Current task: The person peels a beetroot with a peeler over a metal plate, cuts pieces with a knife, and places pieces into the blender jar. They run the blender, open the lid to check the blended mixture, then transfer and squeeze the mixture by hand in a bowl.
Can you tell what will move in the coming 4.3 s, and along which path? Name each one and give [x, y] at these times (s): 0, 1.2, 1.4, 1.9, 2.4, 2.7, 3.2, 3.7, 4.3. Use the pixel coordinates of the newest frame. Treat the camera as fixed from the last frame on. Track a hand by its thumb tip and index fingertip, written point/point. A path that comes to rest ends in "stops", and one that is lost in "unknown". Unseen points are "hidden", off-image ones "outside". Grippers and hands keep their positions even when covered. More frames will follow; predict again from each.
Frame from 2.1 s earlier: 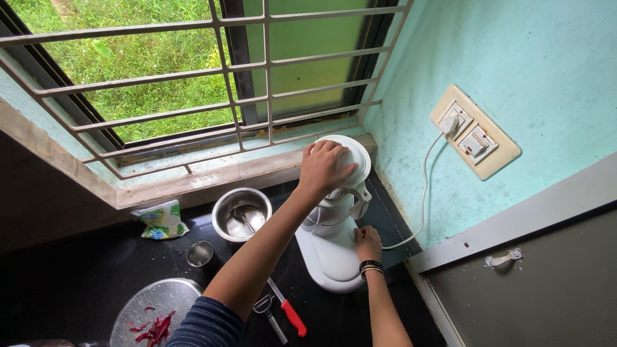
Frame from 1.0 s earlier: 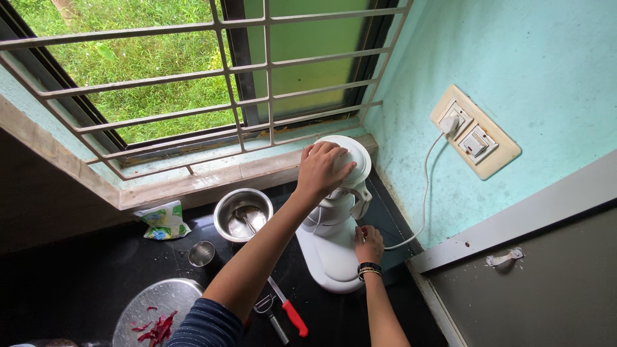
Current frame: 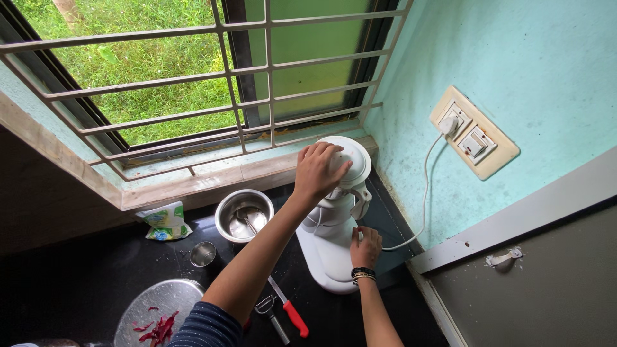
left hand: [348, 163]/[340, 151] [286, 195]/[283, 193] [285, 236]/[280, 233] [252, 299]/[253, 307] [239, 343]/[237, 339] [224, 341]/outside outside outside outside/[130, 340]
right hand: [354, 229]/[359, 230] [337, 240]/[341, 240] [328, 245]/[331, 245] [297, 274]/[302, 281] [269, 305]/[269, 298] [261, 311]/[269, 309] [246, 325]/[243, 325] [233, 315]/[234, 312] [224, 311]/[224, 302]

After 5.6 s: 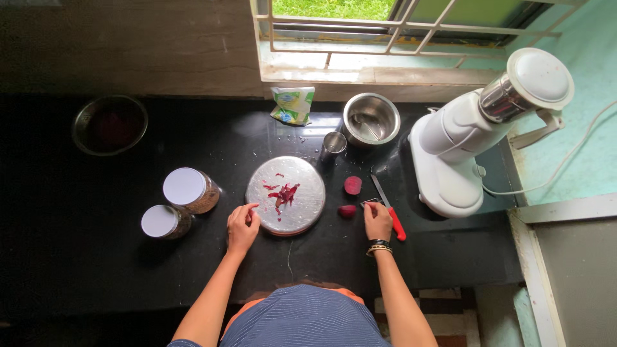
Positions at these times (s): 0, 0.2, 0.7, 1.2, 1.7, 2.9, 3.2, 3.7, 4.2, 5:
beetroot piece with skin: [347, 210] [347, 210] [347, 212] [351, 212] [361, 208] [346, 207] [347, 208] [335, 197] [322, 195] [310, 181]
metal Y-shaped peeler: [374, 206] [374, 206] [374, 206] [374, 206] [374, 206] [384, 226] [377, 216] [368, 196] [345, 188] [328, 177]
left hand: [255, 216]/[256, 206] [276, 208]/[273, 214] [303, 214]/[310, 203] [327, 220]/[327, 213] [347, 207]/[354, 204] [348, 210]/[348, 201] [350, 214]/[350, 200] [337, 207]/[337, 184] [323, 207]/[325, 180] [311, 193]/[314, 171]
right hand: [367, 205]/[368, 204] [370, 212]/[376, 219] [347, 221]/[352, 204] [346, 219]/[356, 210] [358, 217]/[359, 210] [374, 213]/[379, 205] [370, 225]/[375, 206] [348, 208]/[354, 184] [324, 209]/[335, 175] [314, 193]/[324, 169]

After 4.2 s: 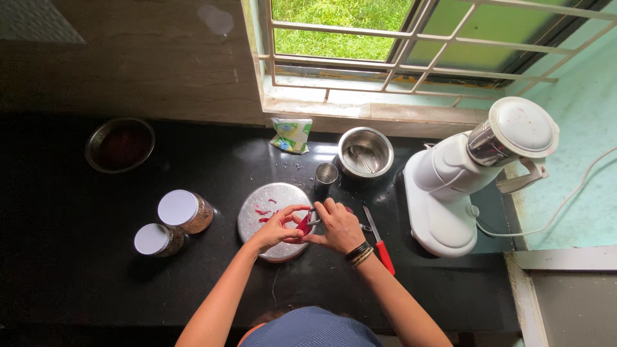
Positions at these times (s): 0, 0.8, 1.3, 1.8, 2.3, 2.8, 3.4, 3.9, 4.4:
beetroot piece with skin: [304, 225] [293, 210] [292, 203] [296, 202] [295, 198] [288, 195] [270, 190] [274, 197] [280, 204]
metal Y-shaped peeler: [323, 220] [307, 206] [305, 205] [311, 203] [310, 204] [302, 209] [298, 213] [300, 205] [300, 203]
left hand: [304, 237]/[309, 209] [294, 221]/[298, 199] [294, 214]/[296, 194] [298, 208]/[299, 196] [297, 199]/[292, 187] [288, 194]/[284, 185] [261, 190]/[263, 181] [269, 196]/[274, 186] [277, 199]/[281, 194]
right hand: [303, 238]/[317, 205] [296, 222]/[307, 199] [295, 216]/[307, 194] [300, 219]/[311, 199] [301, 211]/[311, 197] [297, 212]/[304, 206] [291, 218]/[298, 209] [291, 211]/[293, 205] [294, 208]/[294, 205]

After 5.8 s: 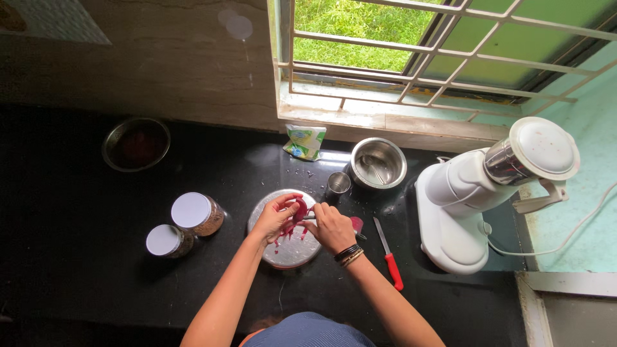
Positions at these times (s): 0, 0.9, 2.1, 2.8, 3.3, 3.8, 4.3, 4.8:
beetroot piece with skin: [300, 208] [295, 200] [288, 205] [334, 237] hidden hidden hidden hidden
metal Y-shaped peeler: [317, 218] [322, 208] [318, 220] [354, 247] [388, 266] [420, 282] stops
blender speed knob: [485, 228] [485, 228] [485, 228] [485, 228] [485, 228] [485, 228] [475, 239] [478, 237]
left hand: [297, 204]/[301, 197] [287, 195]/[292, 190] [285, 199]/[291, 191] [335, 244]/[337, 231] [363, 260]/[362, 252] [561, 172]/[550, 149] [549, 166]/[539, 143] [547, 167]/[536, 144]
right hand: [299, 224]/[317, 213] [306, 213]/[317, 203] [309, 225]/[311, 214] [347, 258]/[350, 238] [371, 268]/[378, 254] [473, 237]/[473, 236] [470, 235]/[473, 238] [477, 237]/[474, 233]

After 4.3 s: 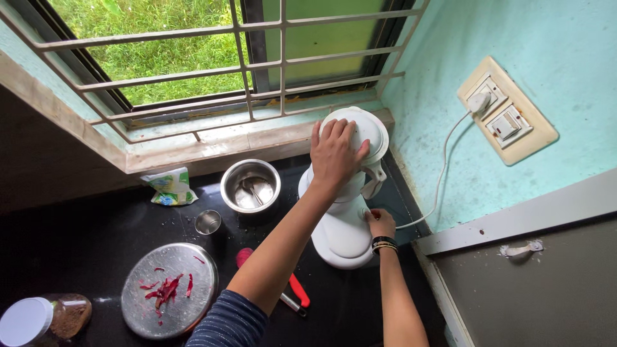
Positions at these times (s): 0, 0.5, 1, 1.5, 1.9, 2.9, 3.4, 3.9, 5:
white round blender jar lid: [355, 135] [355, 135] [355, 135] [355, 135] [355, 135] [353, 132] [354, 134] [364, 113] [369, 114]
left hand: [366, 142]/[352, 123] [366, 143]/[352, 125] [365, 143]/[352, 124] [365, 142]/[352, 124] [365, 141]/[351, 124] [336, 162]/[325, 123] [328, 155]/[331, 129] [309, 126]/[317, 112] [303, 134]/[318, 126]
right hand: [366, 212]/[372, 212] [371, 212]/[368, 209] [371, 214]/[366, 211] [370, 218]/[366, 210] [365, 219]/[363, 211] [374, 164]/[386, 143] [367, 165]/[370, 146] [391, 131]/[391, 121] [399, 136]/[397, 129]

